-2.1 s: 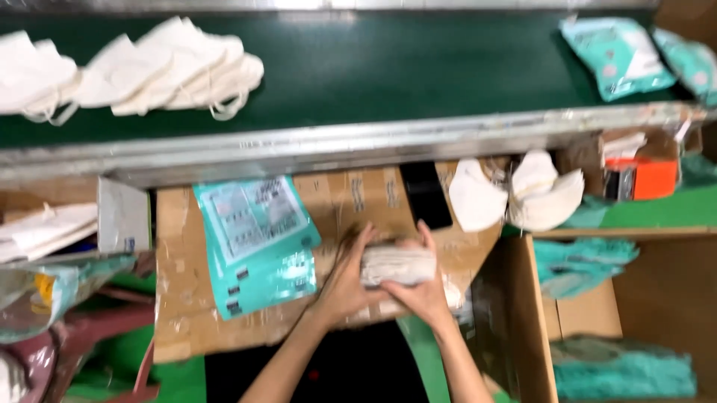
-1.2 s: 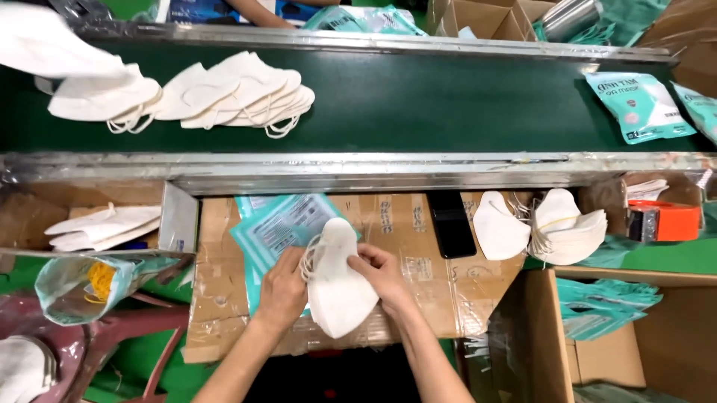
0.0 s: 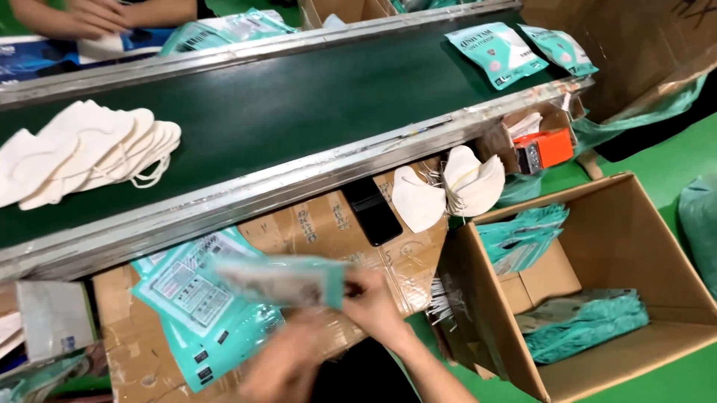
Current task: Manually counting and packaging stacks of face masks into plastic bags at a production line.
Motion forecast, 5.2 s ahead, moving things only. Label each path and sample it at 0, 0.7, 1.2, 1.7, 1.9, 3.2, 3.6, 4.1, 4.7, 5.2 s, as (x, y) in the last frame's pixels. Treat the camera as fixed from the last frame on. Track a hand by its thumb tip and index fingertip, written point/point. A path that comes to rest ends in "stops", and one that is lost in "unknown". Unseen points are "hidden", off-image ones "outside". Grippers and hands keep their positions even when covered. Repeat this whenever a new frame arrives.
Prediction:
stack of white face masks: (286, 284) (333, 351) (327, 331) hidden hidden hidden hidden hidden hidden hidden
teal plastic mask bag: (286, 280) (332, 337) (330, 315) (439, 97) (471, 87) stops
pale blue cup: hidden hidden hidden (340, 32) (340, 32) (340, 32) (340, 32) (340, 32) (340, 32) (359, 58)
left hand: (303, 362)/(290, 335) (277, 331)/(273, 326) (303, 316)/(295, 301) (328, 164)/(298, 115) (335, 156)/(304, 105) (315, 169)/(310, 158) (314, 164)/(310, 152) (312, 159)/(311, 147) (329, 176)/(303, 138) (316, 164)/(312, 152)
right hand: (321, 294)/(322, 283) (356, 276)/(357, 277) (337, 294)/(342, 287) (411, 92)/(416, 69) (425, 24)/(429, 7) outside outside outside (347, 19)/(343, 14) (341, 40)/(344, 17)

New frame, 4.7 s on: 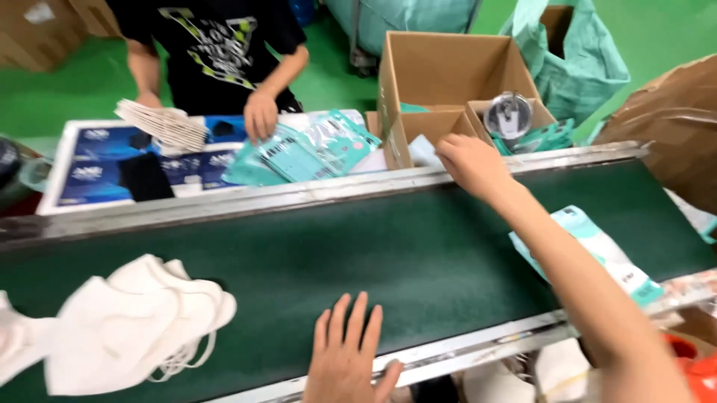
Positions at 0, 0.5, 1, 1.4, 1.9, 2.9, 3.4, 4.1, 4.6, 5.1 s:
pale blue cup: (423, 152) (441, 168) (430, 156) (440, 154) stops
stack of white face masks: (140, 325) (140, 325) (140, 325) (140, 325) (121, 325) outside outside outside outside outside
left hand: (396, 366)/(374, 310) (384, 351)/(381, 332) (382, 353)/(378, 334) (390, 384)/(372, 336) (174, 331)/(163, 298) outside outside outside outside outside
right hand: (444, 161)/(441, 155) (425, 150)/(433, 126) (425, 168)/(434, 147) (433, 158)/(439, 125) outside outside outside outside outside outside

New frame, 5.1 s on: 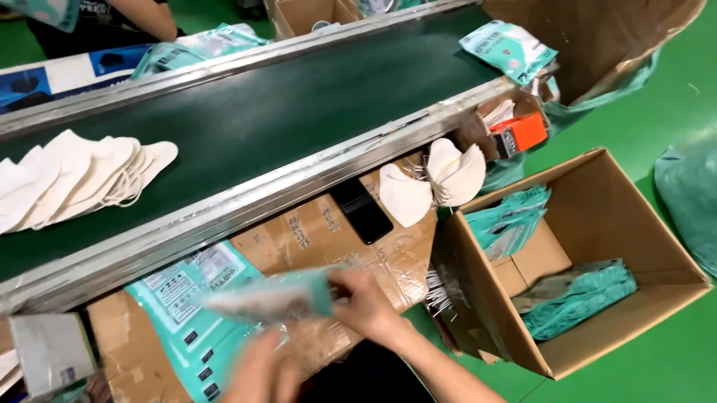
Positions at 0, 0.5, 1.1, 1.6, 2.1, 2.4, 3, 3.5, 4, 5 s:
stack of white face masks: (274, 302) (297, 345) (301, 354) hidden hidden hidden hidden hidden hidden hidden
teal plastic mask bag: (274, 297) (296, 325) (317, 333) (435, 83) stops
stack of white face masks: (84, 177) (84, 177) (84, 177) (49, 187) (326, 290) (339, 290) (292, 277) (275, 329) (291, 321) hidden
teal plastic mask bag: (196, 285) (196, 285) (196, 285) (196, 285) (196, 285) (196, 285) (183, 311) (186, 323) (225, 287) (286, 324)
left hand: (295, 354)/(276, 317) (234, 342)/(220, 334) (271, 333)/(266, 325) (112, 188)/(109, 171) (329, 330)/(267, 268) (346, 319)/(290, 259) (213, 313)/(212, 306) (230, 335)/(228, 326) (253, 353)/(230, 345) (278, 360)/(267, 331)
right hand: (312, 302)/(310, 291) (327, 274)/(324, 268) (312, 306)/(312, 300) (305, 231)/(299, 203) (333, 307)/(329, 264) (333, 313)/(340, 260) (309, 266)/(302, 257) (273, 305)/(267, 293) (293, 303)/(292, 287) (307, 329)/(309, 304)

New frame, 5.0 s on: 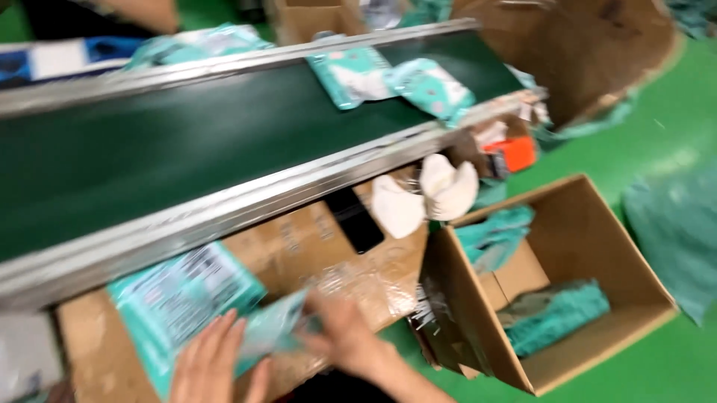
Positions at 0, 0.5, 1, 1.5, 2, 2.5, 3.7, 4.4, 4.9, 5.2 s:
teal plastic mask bag: (274, 325) (314, 349) (285, 374) (321, 132) (393, 112) stops
stack of white face masks: hidden hidden outside outside outside outside (325, 291) (316, 296) (313, 311) (320, 305)
pile of empty teal bags: (185, 313) (185, 313) (185, 313) (185, 335) (195, 327) stops
right hand: (296, 330)/(299, 305) (315, 316)/(316, 313) (303, 340)/(304, 329) (303, 197)/(309, 176) (235, 300)/(238, 266) (276, 292)/(268, 289) (339, 307)/(345, 252) (334, 293)/(332, 302) (347, 302)/(342, 315) (386, 277)/(368, 276)

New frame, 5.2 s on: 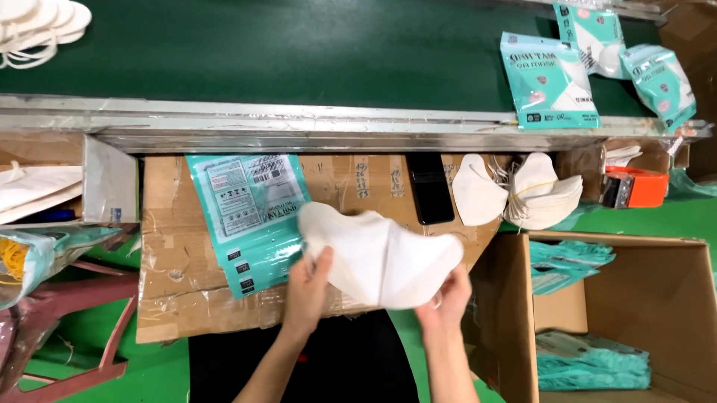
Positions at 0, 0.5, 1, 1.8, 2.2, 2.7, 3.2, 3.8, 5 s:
stack of white face masks: (375, 257) (384, 249) (383, 252) (397, 255) (379, 244) (270, 280) (274, 288) (319, 222) (315, 356)
teal plastic mask bag: (252, 201) (252, 201) (252, 201) (252, 201) (249, 204) (240, 204) (290, 197) (302, 204) (318, 294)
left hand: (335, 255)/(347, 258) (322, 249)/(335, 250) (325, 252)/(333, 250) (370, 262)/(348, 210) (281, 243)/(280, 230) (259, 250)/(264, 234) (259, 256)/(234, 232) (331, 272)/(326, 253) (306, 282)/(304, 273)
right hand: (442, 257)/(425, 248) (451, 249)/(432, 235) (444, 249)/(420, 234) (377, 273)/(401, 225) (391, 239)/(394, 220) (307, 240)/(305, 236) (332, 239)/(336, 225) (335, 251)/(331, 245) (356, 263)/(354, 257)

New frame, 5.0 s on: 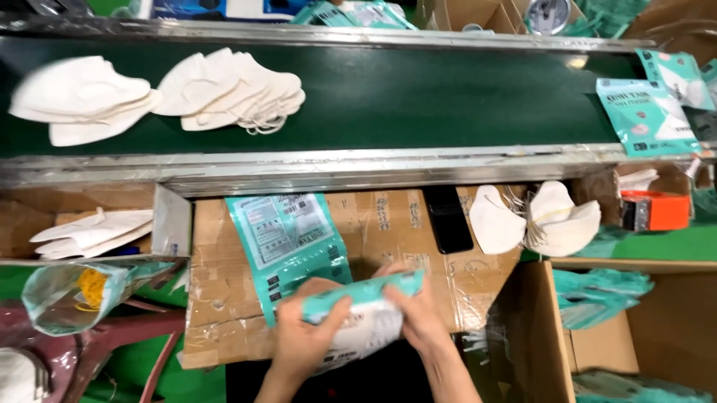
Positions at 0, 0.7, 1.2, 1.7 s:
teal plastic mask bag: (353, 317) (584, 100) stops
stack of white face masks: (233, 90) (284, 111) (412, 267) (415, 275)
left hand: (344, 300)/(342, 291) (301, 139)/(309, 121) (405, 312)/(376, 231) (405, 292)/(386, 241)
right hand: (388, 284)/(386, 279) (425, 218)/(436, 182) (411, 294)/(426, 257) (402, 297)/(422, 262)

